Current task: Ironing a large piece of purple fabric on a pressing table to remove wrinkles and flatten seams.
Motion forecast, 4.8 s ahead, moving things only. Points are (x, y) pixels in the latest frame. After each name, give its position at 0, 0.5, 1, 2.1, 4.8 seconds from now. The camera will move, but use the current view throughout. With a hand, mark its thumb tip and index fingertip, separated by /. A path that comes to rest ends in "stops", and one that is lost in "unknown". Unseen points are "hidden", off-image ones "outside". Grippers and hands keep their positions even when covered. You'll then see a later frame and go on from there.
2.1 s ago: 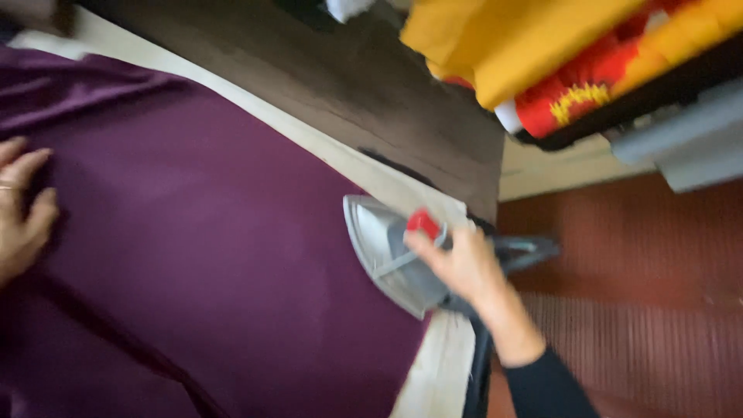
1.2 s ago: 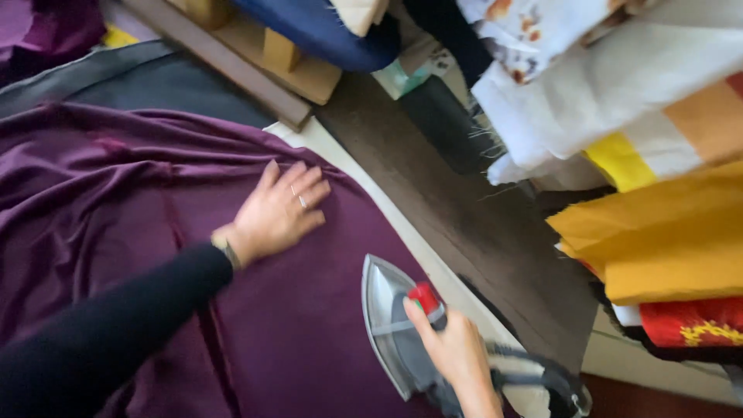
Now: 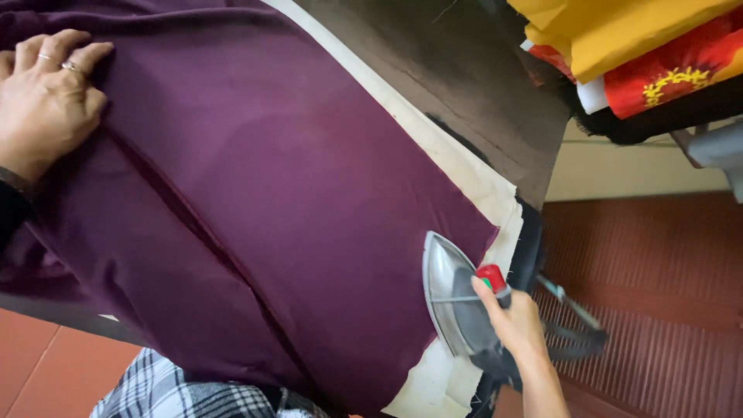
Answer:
grey steam iron: (470, 304) (438, 264) (499, 246) (249, 209) (513, 168)
large purple fabric with seams: (221, 209) (220, 198) (214, 198) (182, 182) (213, 188)
left hand: (97, 92)/(108, 44) (102, 88)/(117, 46) (101, 89)/(116, 48) (75, 72)/(97, 34) (69, 83)/(97, 44)
right hand: (475, 280)/(492, 322) (440, 239)/(460, 268) (509, 215)/(517, 250) (224, 197)/(285, 215) (530, 125)/(543, 161)

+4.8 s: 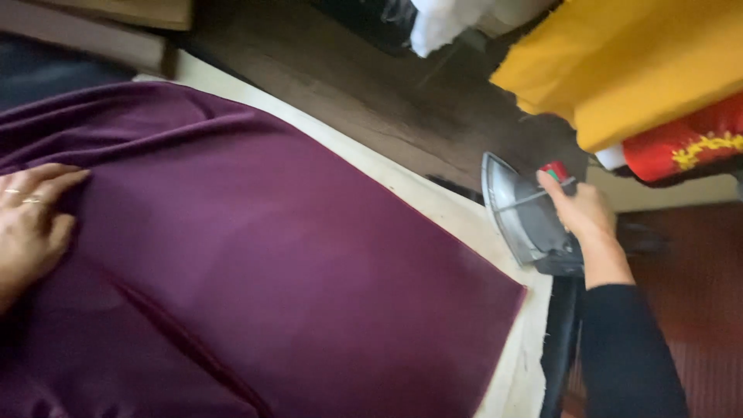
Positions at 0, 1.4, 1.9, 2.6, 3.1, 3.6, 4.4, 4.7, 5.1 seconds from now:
grey steam iron: (531, 218) hidden (554, 229) (554, 229) (554, 229) (554, 229) (554, 229) (550, 224) (581, 283)
large purple fabric with seams: (221, 273) (303, 275) (248, 252) (201, 260) (240, 252) (261, 261) (289, 268) (294, 280) (304, 282)
right hand: (542, 174)/(564, 205) (737, 194)/outside (504, 293)/(506, 285) (430, 417)/outside outside (497, 362)/(497, 348) (580, 260)/(605, 240) (549, 185)/(550, 203) (610, 246)/(602, 293)

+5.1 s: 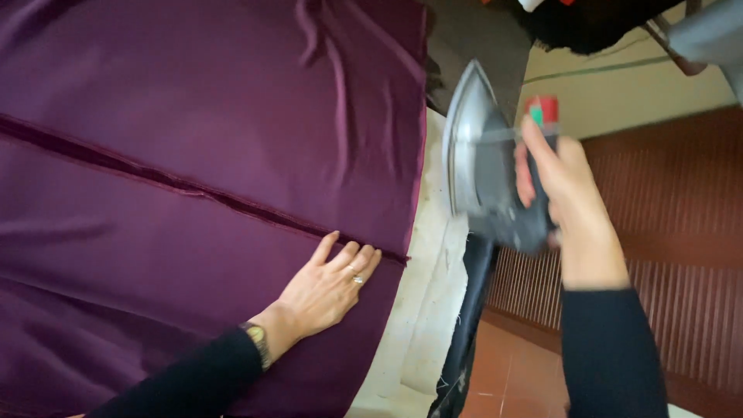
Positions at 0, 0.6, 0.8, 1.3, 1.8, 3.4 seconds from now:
grey steam iron: (497, 168) (416, 306) (408, 301) (359, 281) (271, 256) outside
large purple fabric with seams: (197, 192) (177, 196) (159, 189) (126, 177) (81, 165) (53, 153)
left hand: (355, 289)/(374, 256) (303, 287)/(319, 241) (259, 270)/(271, 223) (159, 236)/(169, 188) (71, 211)/(74, 156) outside
right hand: (526, 118)/(518, 176) (421, 307)/(447, 319) (410, 301)/(437, 317) (357, 284)/(390, 294) (261, 252)/(307, 262) outside

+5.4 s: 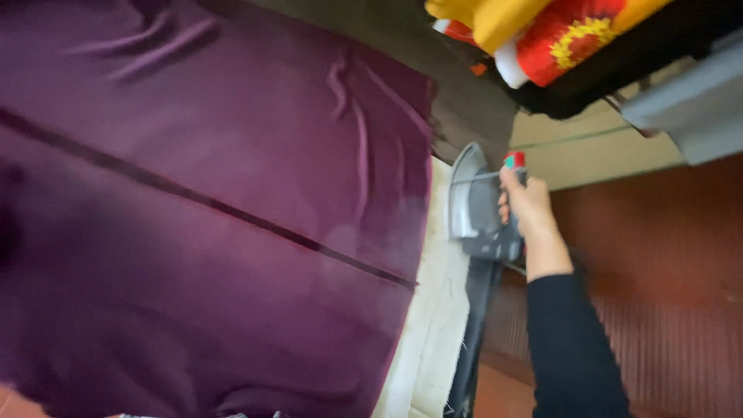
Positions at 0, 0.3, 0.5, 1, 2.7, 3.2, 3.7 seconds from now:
grey steam iron: (484, 209) (485, 183) stops
large purple fabric with seams: (203, 209) (203, 209) (183, 208) (170, 202) (201, 163) (180, 211) (194, 181)
right hand: (503, 174)/(502, 190) (506, 150)/(504, 168) (458, 153)/(465, 151) (406, 153)/(412, 145) unknown

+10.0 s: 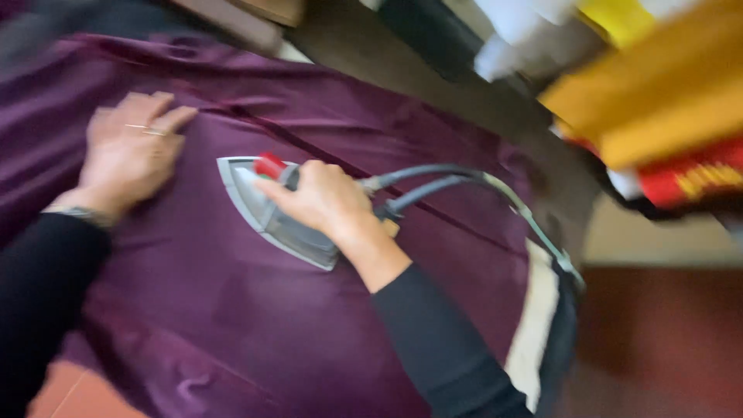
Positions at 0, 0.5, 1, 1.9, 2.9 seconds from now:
grey steam iron: (284, 211) (462, 321) (511, 353) (400, 356) (296, 318)
large purple fabric with seams: (267, 232) (319, 260) (319, 260) (279, 263) (212, 252)
right hand: (263, 184)/(306, 196) (457, 302)/(474, 321) (515, 333)/(536, 364) (395, 348)/(424, 361) (282, 309)/(325, 310)

